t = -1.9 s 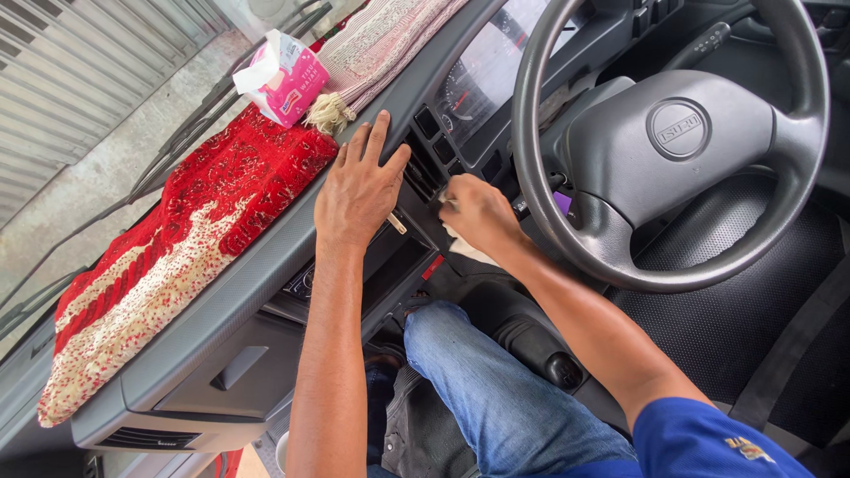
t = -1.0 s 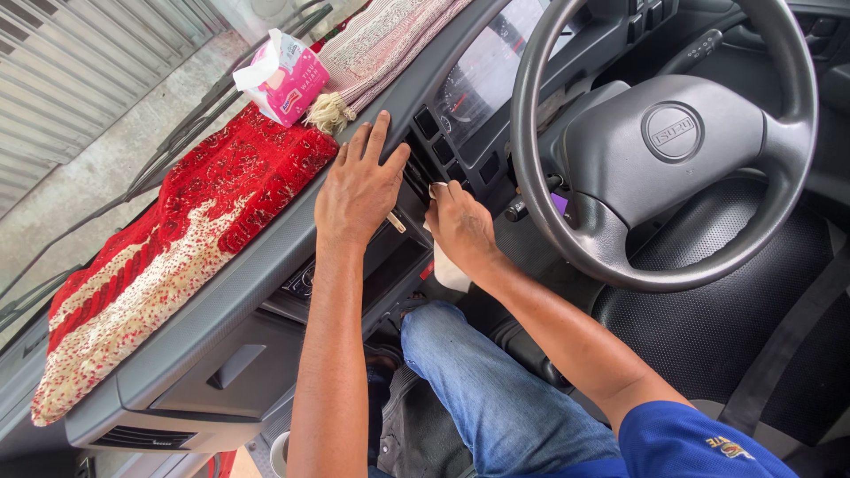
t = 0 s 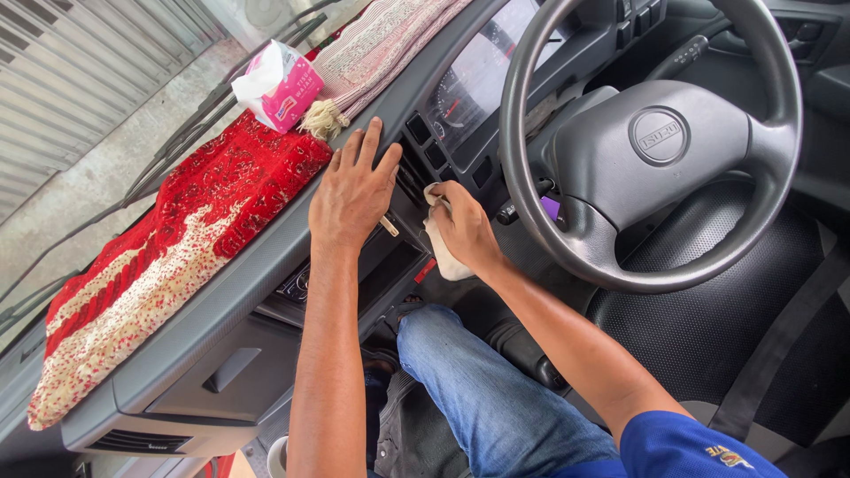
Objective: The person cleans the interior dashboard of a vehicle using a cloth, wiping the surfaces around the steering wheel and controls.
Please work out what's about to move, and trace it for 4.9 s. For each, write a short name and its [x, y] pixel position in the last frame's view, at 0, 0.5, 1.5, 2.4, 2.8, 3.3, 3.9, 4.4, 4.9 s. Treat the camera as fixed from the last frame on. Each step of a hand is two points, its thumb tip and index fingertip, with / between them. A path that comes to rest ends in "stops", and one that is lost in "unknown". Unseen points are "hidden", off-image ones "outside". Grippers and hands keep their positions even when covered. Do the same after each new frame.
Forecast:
beige cleaning cloth: [445, 250] [439, 246] [442, 259] [468, 239] [455, 249] [453, 244] [462, 252] [459, 243] [486, 184]
left hand: [395, 170]/[392, 145] [390, 168]/[388, 152] [395, 165]/[362, 124] [393, 162]/[354, 129] stops
right hand: [441, 203]/[435, 193] [432, 207]/[427, 195] [437, 228]/[432, 207] [468, 227]/[473, 211] [452, 214]/[444, 208] [458, 208]/[455, 195] [469, 233]/[466, 218] [464, 229]/[466, 207] [483, 193]/[492, 168]

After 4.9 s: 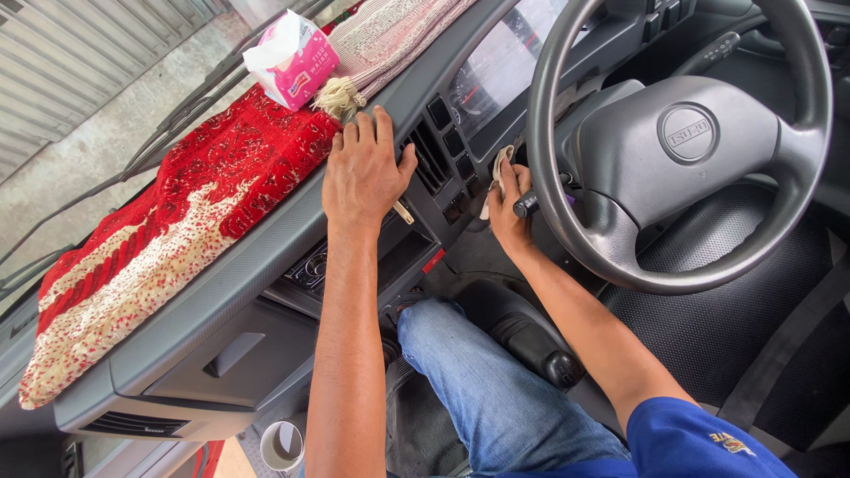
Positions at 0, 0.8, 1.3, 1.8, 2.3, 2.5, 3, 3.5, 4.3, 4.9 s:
beige cleaning cloth: [497, 177] [497, 170] [494, 186] [491, 203] [500, 177] [491, 198] [556, 315] [808, 157] [549, 134] [568, 157]
left hand: [409, 146]/[372, 111] [409, 144]/[372, 108] [409, 143]/[372, 107] [409, 144]/[370, 108] [410, 144]/[372, 109] [409, 145]/[372, 109] [409, 146]/[372, 110] [417, 149]/[376, 110] [526, 138]/[493, 114] [565, 141]/[561, 123]
right hand: [493, 186]/[504, 161] [500, 178]/[501, 158] [500, 197]/[493, 173] [496, 210]/[504, 173] [490, 193]/[505, 170] [490, 202]/[494, 185] [574, 328]/[553, 311] [825, 151]/outside [535, 95]/[525, 92] [586, 31]/[578, 37]

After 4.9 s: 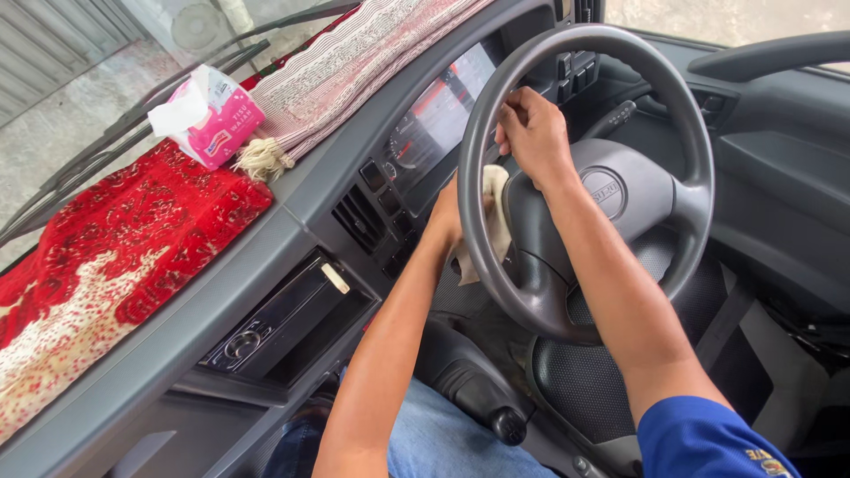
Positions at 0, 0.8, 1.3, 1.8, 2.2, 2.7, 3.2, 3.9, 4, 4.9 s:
beige cleaning cloth: [494, 212] [499, 222] [466, 173] [499, 191] [502, 188] [501, 197] [476, 167] [427, 274] [424, 300] [612, 410]
left hand: [490, 198]/[485, 180] [504, 224]/[484, 205] [479, 176]/[447, 165] [492, 234]/[497, 179] [510, 239]/[505, 180] [505, 211]/[502, 185] [484, 169]/[468, 153] [437, 275]/[421, 264] [435, 302]/[420, 289] [638, 455]/[604, 399]
right hand: [500, 104]/[494, 108] [495, 113]/[487, 116] [502, 110]/[491, 114] [497, 118]/[489, 122] [494, 121]/[489, 124] [497, 123]/[488, 123] [500, 120]/[492, 120] [525, 102]/[521, 107] [558, 115]/[557, 125] [621, 411]/[607, 397]

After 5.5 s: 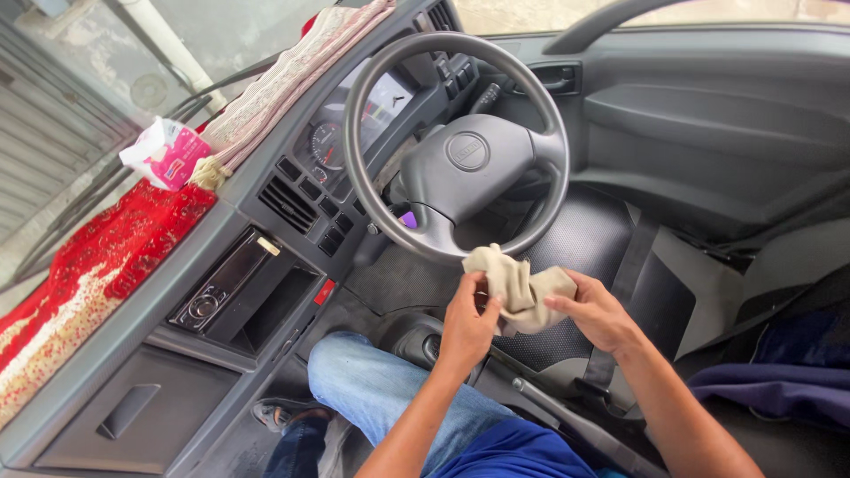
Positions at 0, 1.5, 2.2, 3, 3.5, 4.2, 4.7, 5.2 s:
beige cleaning cloth: [518, 287] [395, 153] [511, 150] [515, 145] [518, 142] [517, 132] [563, 85] [456, 121]
right hand: [549, 300]/[538, 287] [392, 150]/[391, 154] [414, 127]/[426, 126] [439, 117]/[451, 117] [435, 97]/[459, 113] [479, 61]/[477, 73] outside outside/[450, 21]

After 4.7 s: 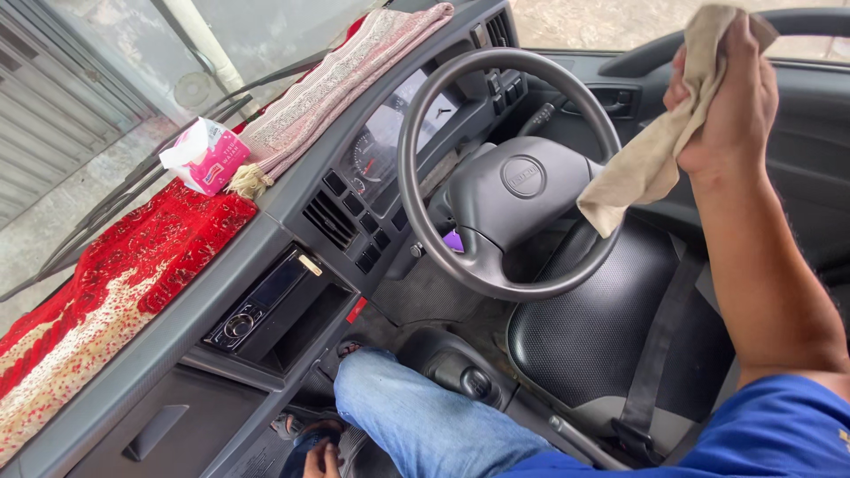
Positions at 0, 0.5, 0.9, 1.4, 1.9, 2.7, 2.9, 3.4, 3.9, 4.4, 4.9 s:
beige cleaning cloth: [660, 139] [625, 213] [532, 285] [557, 344] [597, 194] [602, 190] [564, 206] [603, 179] [576, 214] [511, 256] [544, 194]
right hand: [747, 28]/[702, 50] [756, 43]/[648, 106] [643, 164]/[542, 170] [554, 351]/[534, 315] [603, 208]/[625, 181] [613, 199]/[625, 180] [568, 220]/[572, 200] [608, 190]/[613, 186] [596, 207]/[587, 189] [530, 279]/[518, 266] [537, 213]/[540, 189]

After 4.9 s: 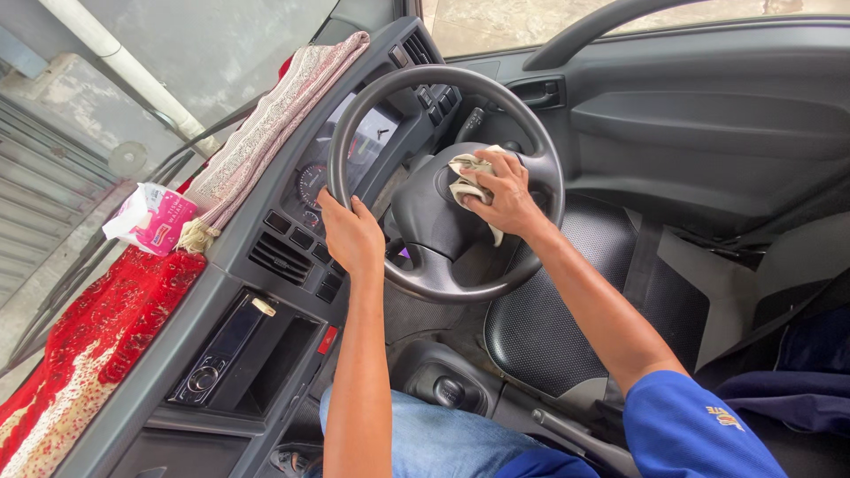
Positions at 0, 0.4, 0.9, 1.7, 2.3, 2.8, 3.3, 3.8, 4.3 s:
right hand: [469, 202]/[467, 179] [470, 193]/[451, 182] [462, 192]/[453, 183] [453, 191]/[448, 188] [455, 183]/[450, 179] [458, 190]/[450, 187] [458, 192]/[449, 190] [455, 192]/[449, 189] [452, 196]/[447, 192]

